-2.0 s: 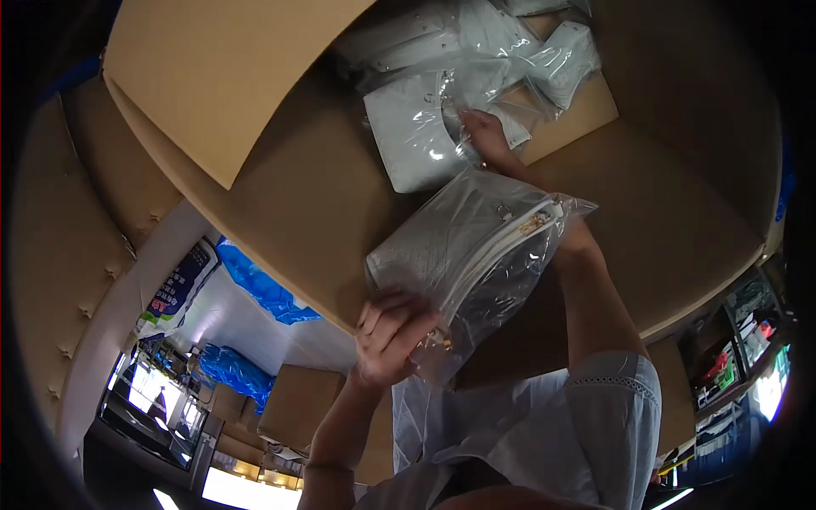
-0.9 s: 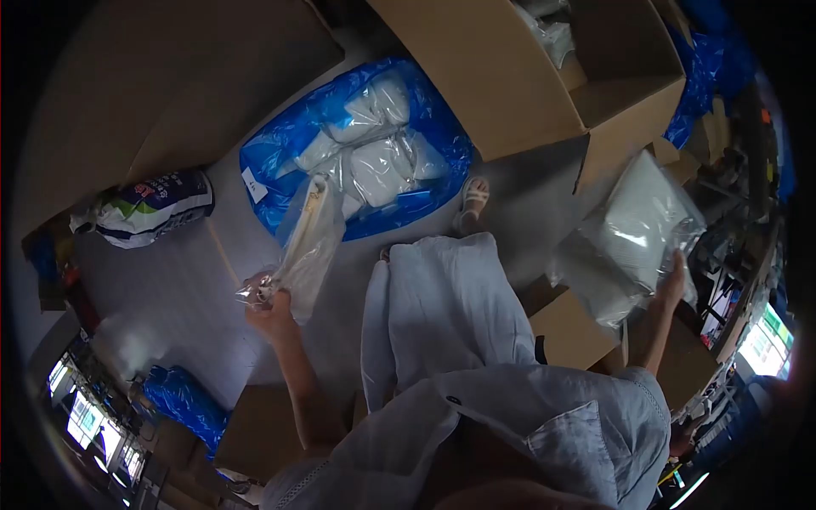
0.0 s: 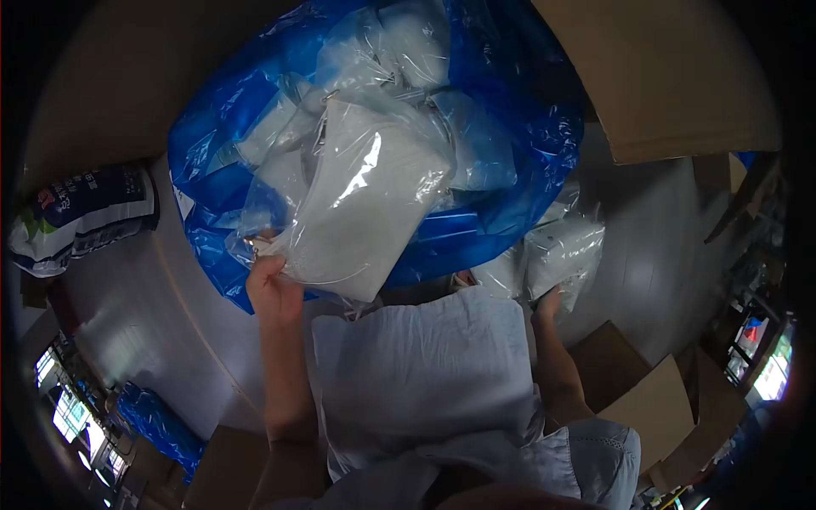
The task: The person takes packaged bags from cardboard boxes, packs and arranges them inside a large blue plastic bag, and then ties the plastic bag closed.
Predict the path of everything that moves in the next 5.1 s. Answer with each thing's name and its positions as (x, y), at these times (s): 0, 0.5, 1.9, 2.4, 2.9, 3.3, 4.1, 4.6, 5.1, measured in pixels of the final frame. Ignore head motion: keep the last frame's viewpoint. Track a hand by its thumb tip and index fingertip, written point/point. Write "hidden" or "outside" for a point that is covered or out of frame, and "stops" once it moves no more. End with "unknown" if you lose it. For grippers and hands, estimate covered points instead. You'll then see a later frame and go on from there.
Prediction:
large blue plastic bag: (376, 147) (376, 147) (332, 165) (372, 176) (349, 208) (349, 208) (349, 208) (368, 180) (374, 178)
white handbag in clear wrap: (357, 198) (331, 263) (421, 28) (434, 77) stops
white handbag in clear wrap: (564, 255) (566, 267) (566, 267) (566, 267) (610, 284) (351, 288) (464, 141) (467, 158) (467, 158)
left hand: (275, 260)/(269, 229) (299, 254)/(299, 213) (261, 221)/(258, 208) (256, 227)/(251, 208) (348, 259)/(331, 219) (314, 243)/(327, 205) (463, 162)/(429, 123) (437, 265)/(438, 247) (479, 281)/(480, 268)
right hand: (562, 283)/(554, 276) (432, 269)/(409, 205) (406, 55)/(399, 23) (552, 220)/(578, 202) (662, 323)/(659, 308) (392, 359)/(378, 357) (486, 148)/(497, 120) (536, 193)/(523, 166) (515, 192)/(512, 168)

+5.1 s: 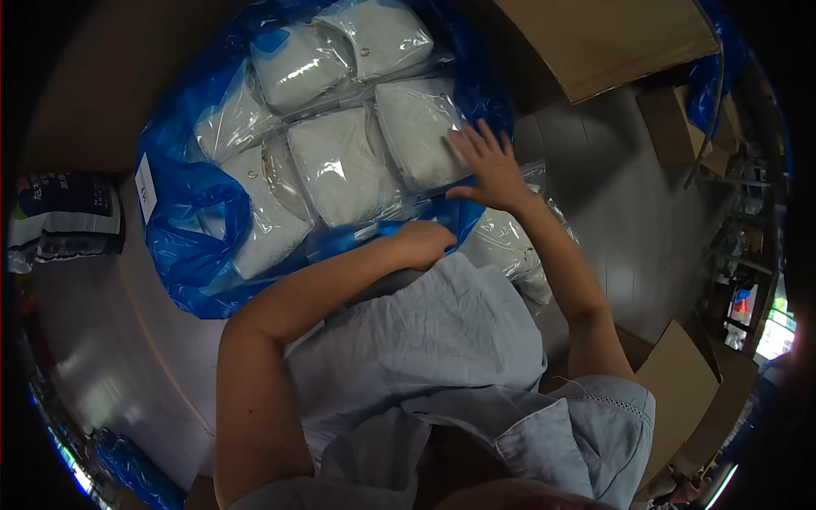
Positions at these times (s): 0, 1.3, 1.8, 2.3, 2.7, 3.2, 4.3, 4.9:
large blue plastic bag: (321, 153) (323, 164) (323, 164) (323, 164) (323, 164) (323, 164) (248, 200) (313, 166)
white handbag in clear wrap: (516, 236) (516, 236) (546, 242) (329, 165) (314, 154) (348, 141) stops
white handbag in clear wrap: (535, 283) (535, 283) (535, 283) (535, 283) (535, 283) (535, 283) (352, 124) (247, 173)
left hand: (445, 263)/(444, 251) (406, 216)/(400, 153) (355, 254)/(356, 200) (323, 160)/(352, 149) (289, 167)/(292, 166) (252, 229)/(230, 188) (80, 263)/(87, 251) (242, 216)/(195, 187)
right hand: (468, 159)/(461, 133) (543, 187)/(568, 178) (548, 226)/(551, 236) (290, 133)/(316, 65) (350, 212)/(332, 164) (563, 214)/(586, 221) (534, 101)/(537, 69) (259, 251)/(249, 235)

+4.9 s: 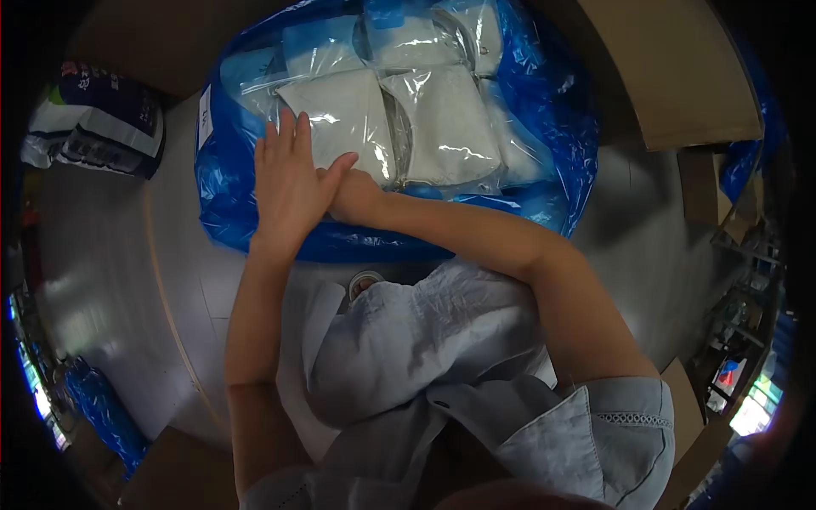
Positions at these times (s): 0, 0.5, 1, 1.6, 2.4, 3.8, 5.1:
large blue plastic bag: (395, 127) (395, 127) (330, 154) (301, 153) (298, 124) outside outside
white handbag in clear wrap: (338, 125) (329, 147) (329, 147) (329, 147) (329, 147) (329, 147) hidden
white handbag in clear wrap: (558, 262) (558, 262) (586, 264) (222, 120) (247, 172) hidden hidden
left hand: (344, 160)/(298, 115) (317, 186)/(284, 133) (81, 217)/(92, 208) (75, 178)/(90, 172) (74, 165)/(81, 151) unknown
right hand: (330, 206)/(322, 187) (584, 254)/(595, 271) (594, 265)/(594, 257) (231, 146)/(240, 104) (230, 222)/(226, 212) unknown

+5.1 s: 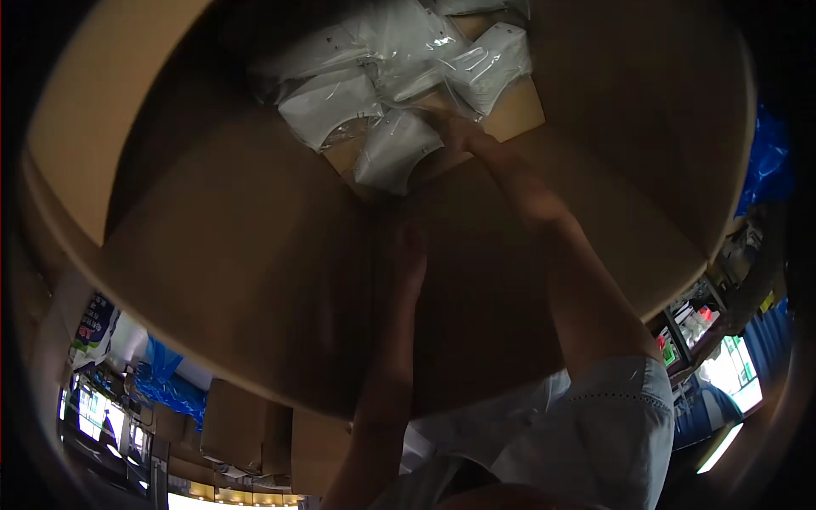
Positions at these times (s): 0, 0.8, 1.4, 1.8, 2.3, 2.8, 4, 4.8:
white handbag in clear wrap: (395, 150) (407, 184) (390, 227) (390, 223) (387, 219) (387, 218) (323, 454) (257, 464)
white handbag in clear wrap: (491, 66) (500, 61) (397, 171) (402, 172) (411, 167) (410, 168) (348, 453) (264, 464)
white handbag in clear wrap: (411, 45) (411, 45) (416, 46) (420, 47) (414, 48) (443, 38) outside (346, 462)
white handbag in clear wrap: hidden hidden hidden hidden hidden (466, 85) hidden (382, 463)
left hand: (420, 228)/(412, 220) (428, 190)/(415, 182) (382, 197)/(383, 199) (374, 202)/(372, 205) (381, 200)/(380, 204) (384, 199)/(382, 201) outside (279, 492)/(272, 483)
right hand: (438, 133)/(431, 122) (458, 106)/(450, 98) (459, 46)/(456, 56) (471, 57)/(463, 62) (462, 41)/(468, 47) (512, 16)/(518, 18) outside (399, 479)/(397, 474)

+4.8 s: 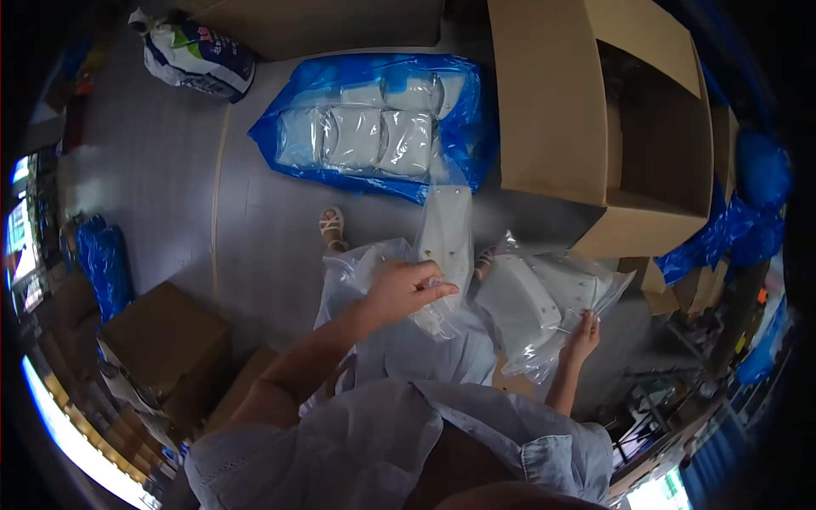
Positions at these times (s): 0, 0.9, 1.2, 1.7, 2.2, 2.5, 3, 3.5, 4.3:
large blue plastic bag: (376, 125) (376, 125) (376, 125) (376, 125) (348, 121) (333, 112) (356, 123) (350, 120) (357, 125)
white handbag in clear wrap: (370, 274) (391, 226) (392, 211) hidden hidden hidden hidden hidden hidden
white handbag in clear wrap: (446, 242) (431, 214) (426, 217) (406, 176) (382, 130) (334, 154) (327, 112) (427, 89) (451, 95)
white handbag in clear wrap: (520, 306) (452, 234) (457, 237) hidden hidden hidden hidden hidden hidden
white handbag in clear wrap: (580, 287) (486, 232) (487, 203) hidden hidden hidden hidden hidden hidden
left hand: (451, 294)/(428, 286) (434, 238)/(424, 236) (436, 221)/(426, 219) (380, 221)/(381, 213) (265, 125)/(244, 110) (238, 107)/(244, 101) (234, 120)/(234, 112) (228, 119)/(226, 114) (249, 134)/(230, 116)
right hand: (590, 314)/(582, 314) (471, 238)/(470, 243) (465, 209)/(472, 210) (448, 222)/(447, 220) (393, 151)/(392, 146) (339, 137)/(346, 141) (323, 95)/(329, 96) (427, 80)/(434, 83) (457, 89)/(470, 81)

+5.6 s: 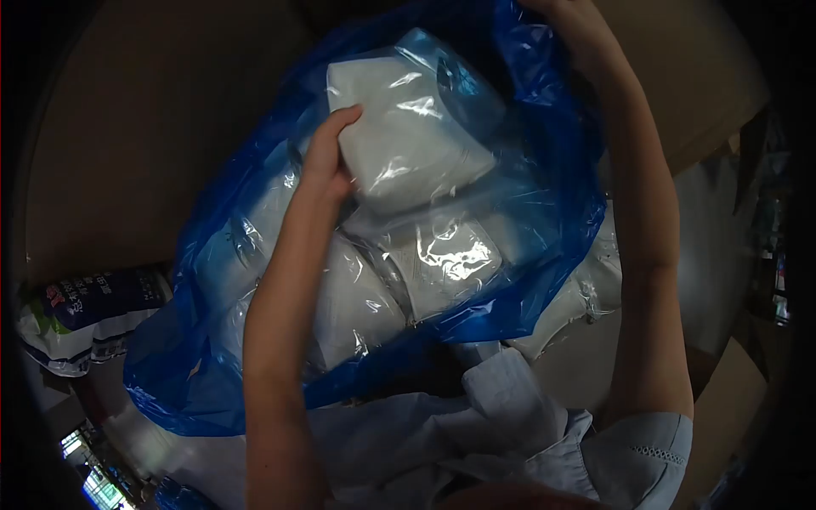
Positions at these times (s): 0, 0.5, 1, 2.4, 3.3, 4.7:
large blue plastic bag: (376, 229) (362, 248) stops
white handbag in clear wrap: (408, 127) (389, 89) (387, 96) (387, 96) (387, 96) hidden
white handbag in clear wrap: hidden (620, 268) (598, 272) (336, 139) (335, 159) (335, 159)
white handbag in clear wrap: hidden (597, 225) (597, 225) (597, 225) (599, 235) (262, 208)
left hand: (360, 108)/(378, 113) (399, 79)/(356, 86) (325, 209)/(318, 175) (349, 163)/(296, 129) (257, 237)/(249, 210) (217, 228)/(240, 227)
right hand: outside (690, 236)/(694, 211) (614, 278)/(625, 278) (364, 149)/(397, 144) (610, 245)/(609, 250) (623, 268)/(623, 239)

